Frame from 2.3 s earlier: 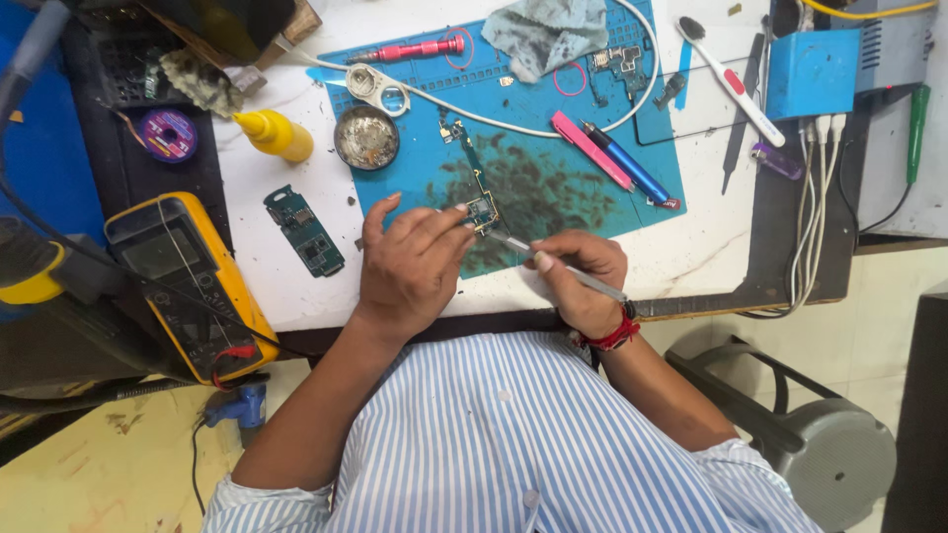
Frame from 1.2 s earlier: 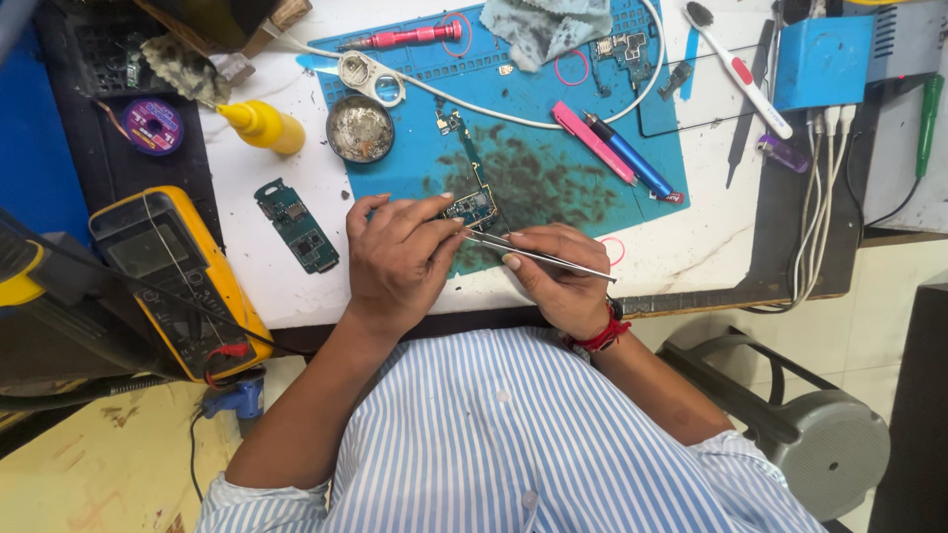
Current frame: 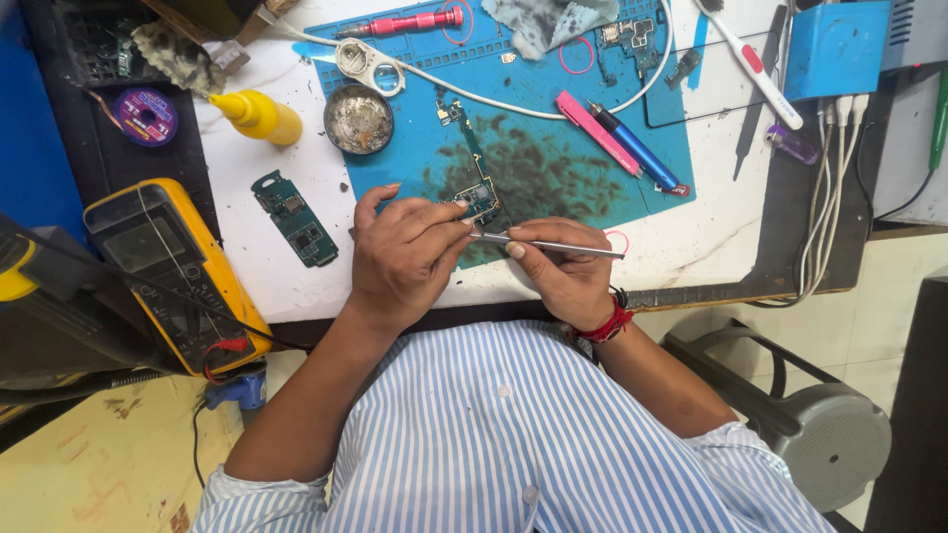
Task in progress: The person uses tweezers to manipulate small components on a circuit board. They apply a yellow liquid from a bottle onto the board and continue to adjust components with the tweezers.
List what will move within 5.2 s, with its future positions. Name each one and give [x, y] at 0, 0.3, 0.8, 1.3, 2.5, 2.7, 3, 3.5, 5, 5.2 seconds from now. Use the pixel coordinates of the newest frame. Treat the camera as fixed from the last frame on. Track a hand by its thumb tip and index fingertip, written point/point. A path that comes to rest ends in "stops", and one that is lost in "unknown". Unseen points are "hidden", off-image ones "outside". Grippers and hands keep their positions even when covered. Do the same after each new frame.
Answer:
metal tweezers: [547, 246] [562, 234] [573, 226] [574, 226] [570, 228] [561, 237] [550, 242] [552, 238] [550, 241] [556, 235]
yellow squeeze bottle: [262, 117] [262, 117] [260, 119] [386, 186] [385, 176] [294, 144] [264, 135] [258, 125] stops
left hand: [472, 238]/[469, 229] [441, 224]/[390, 182] [299, 128]/[226, 97] [375, 185]/[391, 166] [373, 187]/[379, 157] [324, 153]/[277, 117] [296, 144]/[241, 114] [331, 185]/[225, 169] [481, 238]/[462, 179] [481, 238]/[462, 180]
right hand: [516, 247]/[514, 234] [531, 234]/[533, 220] [544, 224]/[548, 208] [538, 222]/[541, 208] [536, 225]/[539, 213] [526, 225]/[532, 215] [516, 228]/[522, 218] [517, 224]/[522, 214] [519, 228]/[524, 215] [523, 221]/[527, 208]

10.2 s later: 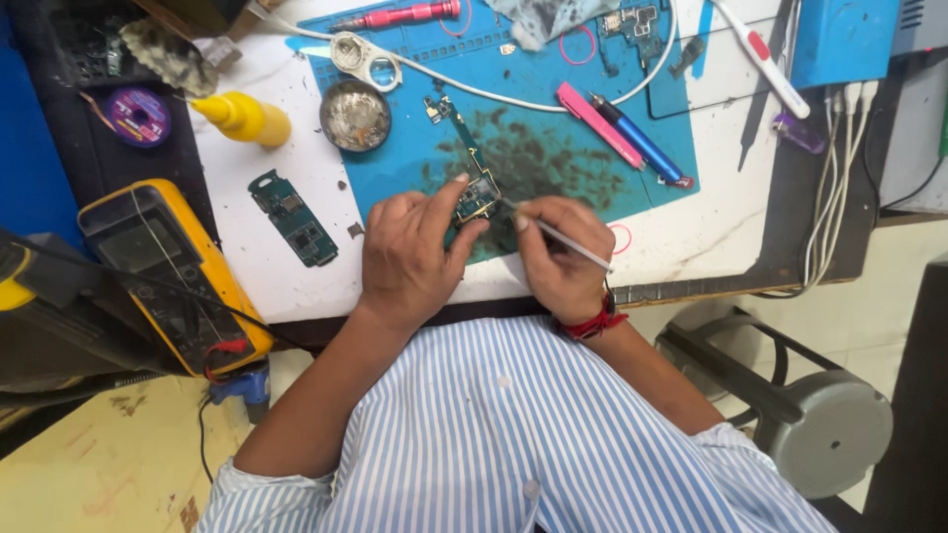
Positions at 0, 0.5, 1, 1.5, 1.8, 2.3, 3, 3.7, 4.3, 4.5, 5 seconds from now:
metal tweezers: [554, 234] [557, 235] [553, 236] [560, 234] [566, 228] [543, 242] [539, 247] [541, 246] [540, 246] [539, 246] [547, 236]
L-shaped green circuit board: [476, 192] [475, 195] [476, 194] [478, 196] [474, 202] [456, 197] stops
left hand: [483, 232]/[463, 183] [482, 230]/[462, 181] [485, 231]/[466, 182] [483, 231]/[464, 183] [462, 236]/[463, 180] [467, 235]/[430, 174] stops
right hand: [524, 219]/[527, 206] [526, 219]/[530, 208] [527, 219]/[530, 206] [532, 219]/[536, 207] [543, 230]/[545, 206] [516, 237]/[518, 215] [516, 241]/[513, 226] [515, 241]/[515, 226] [515, 240]/[513, 225] [514, 238]/[514, 225] [523, 234]/[530, 211]

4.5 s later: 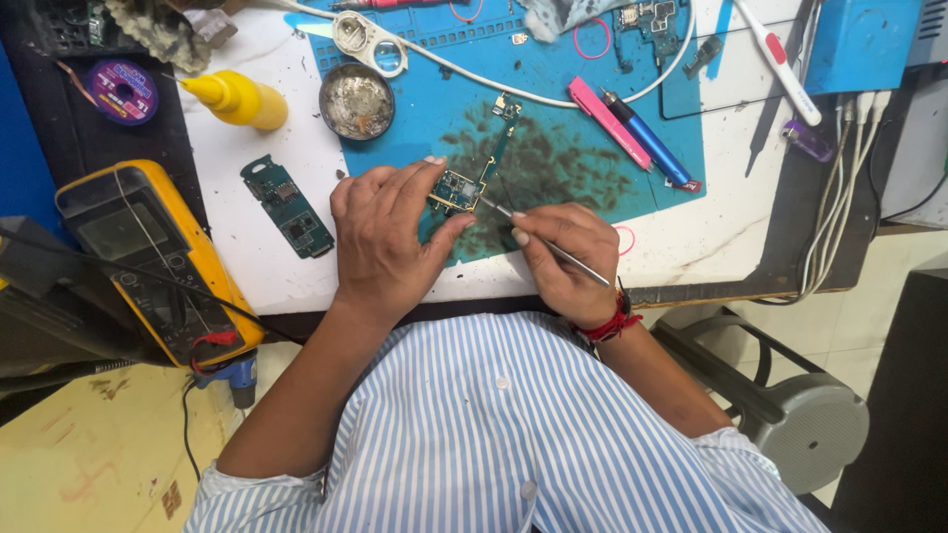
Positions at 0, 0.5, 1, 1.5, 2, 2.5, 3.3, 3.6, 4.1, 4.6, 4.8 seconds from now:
metal tweezers: [544, 241] [551, 231] [548, 244] [533, 246] [522, 245] [530, 244] [540, 245] [538, 243] [530, 236] [526, 241] [523, 243]
left hand: [472, 222]/[442, 164] [469, 224]/[440, 161] [468, 222]/[435, 159] [467, 222]/[436, 162] [468, 222]/[436, 161] [470, 222]/[445, 165] [462, 221]/[463, 193] [462, 225]/[464, 197] [468, 219]/[447, 171] stops
right hand: [518, 232]/[518, 219] [527, 228]/[536, 205] [520, 243]/[525, 221] [514, 243]/[514, 222] [506, 244]/[504, 223] [508, 239]/[508, 218] [517, 246]/[519, 227] [515, 245]/[516, 228] [512, 235]/[515, 221] stops

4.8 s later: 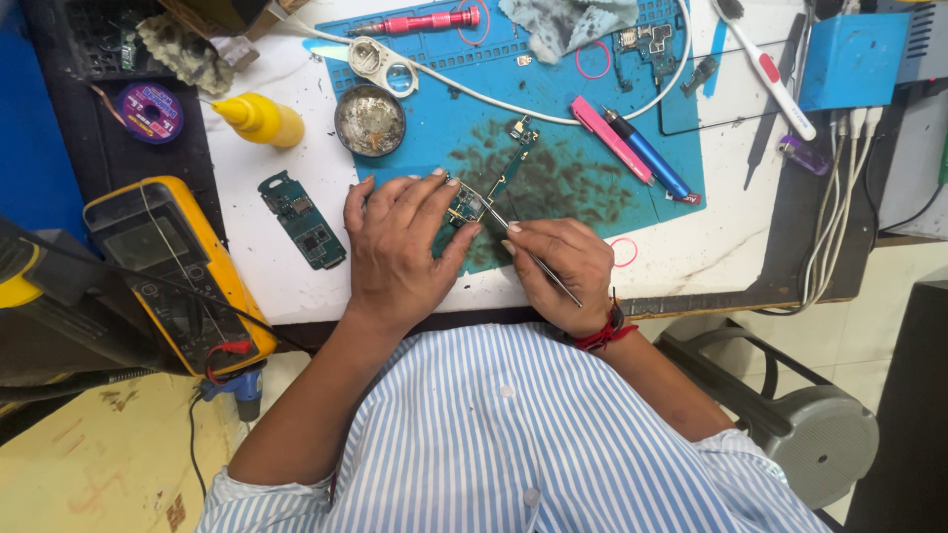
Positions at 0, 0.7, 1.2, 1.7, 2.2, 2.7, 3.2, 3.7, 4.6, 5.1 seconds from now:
right hand: [514, 247]/[513, 230] [511, 255]/[507, 239] [516, 251]/[514, 237] [504, 259]/[499, 246] [514, 245]/[521, 226] [514, 251]/[519, 236] [512, 248]/[518, 235] [510, 249]/[511, 232] [515, 252]/[513, 239] [515, 255]/[513, 240]

